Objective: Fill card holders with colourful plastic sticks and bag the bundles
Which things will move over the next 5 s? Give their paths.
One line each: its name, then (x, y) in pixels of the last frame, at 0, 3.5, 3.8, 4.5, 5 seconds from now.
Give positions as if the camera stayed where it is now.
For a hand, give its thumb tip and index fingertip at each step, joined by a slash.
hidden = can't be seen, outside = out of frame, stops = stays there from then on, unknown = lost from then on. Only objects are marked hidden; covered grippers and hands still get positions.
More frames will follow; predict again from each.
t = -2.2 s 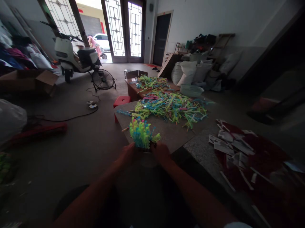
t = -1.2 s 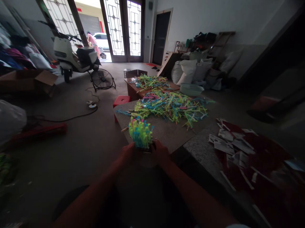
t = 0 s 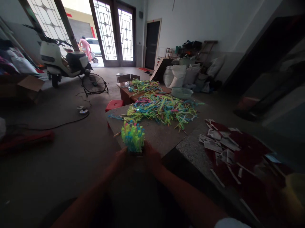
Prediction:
light green plastic stick: hidden (159, 140) (158, 143) (161, 151) (150, 143)
right hand: (145, 150)/(144, 141) (146, 151)/(148, 155) (145, 151)/(147, 155) (149, 150)/(150, 150) (151, 146)/(151, 145)

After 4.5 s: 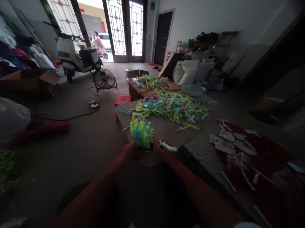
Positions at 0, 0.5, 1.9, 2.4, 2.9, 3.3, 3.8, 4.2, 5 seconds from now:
light green plastic stick: (169, 148) (158, 139) (162, 138) (166, 150) (176, 146) (169, 153) (163, 146) (163, 146) (167, 148)
right hand: (157, 145)/(157, 146) (159, 142)/(158, 141) (165, 140)/(164, 143) (171, 140)/(169, 141) (181, 135)/(177, 136) (171, 139)/(167, 141) (170, 143)/(165, 136) (169, 146)/(163, 142) (172, 143)/(169, 144)

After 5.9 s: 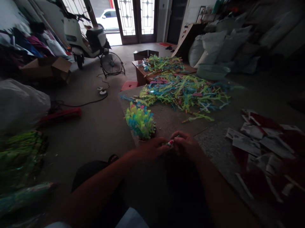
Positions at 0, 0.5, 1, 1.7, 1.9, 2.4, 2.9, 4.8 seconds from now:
card holder filled with colourful sticks: (141, 122) (141, 122) (141, 122) (141, 122) (141, 122) (141, 122) (141, 122) (139, 129)
light green plastic stick: (169, 144) (170, 144) (171, 144) (168, 145) (169, 145) (171, 125) (173, 114) (173, 116)
left hand: (171, 148)/(170, 150) (172, 146)/(169, 150) (173, 146)/(168, 148) (172, 147)/(167, 152) (171, 147)/(167, 151) (164, 146)/(162, 141) (136, 149)/(137, 152) (136, 144)/(137, 143)

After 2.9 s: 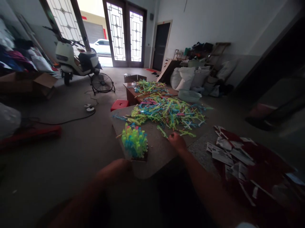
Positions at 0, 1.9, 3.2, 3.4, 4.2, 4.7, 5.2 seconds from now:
blue plastic stick: hidden hidden (169, 147) (165, 149) (150, 148) hidden hidden
left hand: (130, 170)/(130, 173) (129, 164)/(130, 163) (134, 164)/(133, 165) (135, 164)/(134, 165) (135, 163)/(133, 164) (132, 160)/(131, 160) (132, 160)/(132, 160)
right hand: (170, 136)/(170, 136) (149, 145)/(148, 139) (152, 157)/(154, 162) (148, 157)/(151, 162) (149, 160)/(149, 159) (170, 141)/(171, 141) (165, 147)/(168, 148)

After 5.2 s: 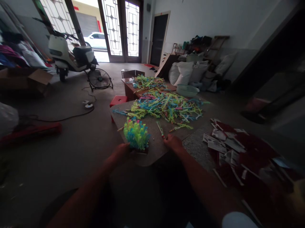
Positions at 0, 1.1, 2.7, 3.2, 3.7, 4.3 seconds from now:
card holder filled with colourful sticks: (137, 136) (139, 135) (138, 136) (139, 136) (141, 136) (144, 136)
light green plastic stick: (160, 130) (163, 137) (156, 144) (156, 139) (163, 141) (155, 140)
left hand: (133, 151)/(133, 151) (134, 152)/(134, 151) (139, 152)/(137, 154) (141, 152)/(138, 153) (141, 151)/(139, 151) (141, 151)/(140, 150)
right hand: (164, 138)/(167, 140) (150, 149)/(151, 154) (149, 153)/(149, 151) (151, 154)/(151, 153) (152, 150)/(152, 149) (152, 151)/(153, 151)

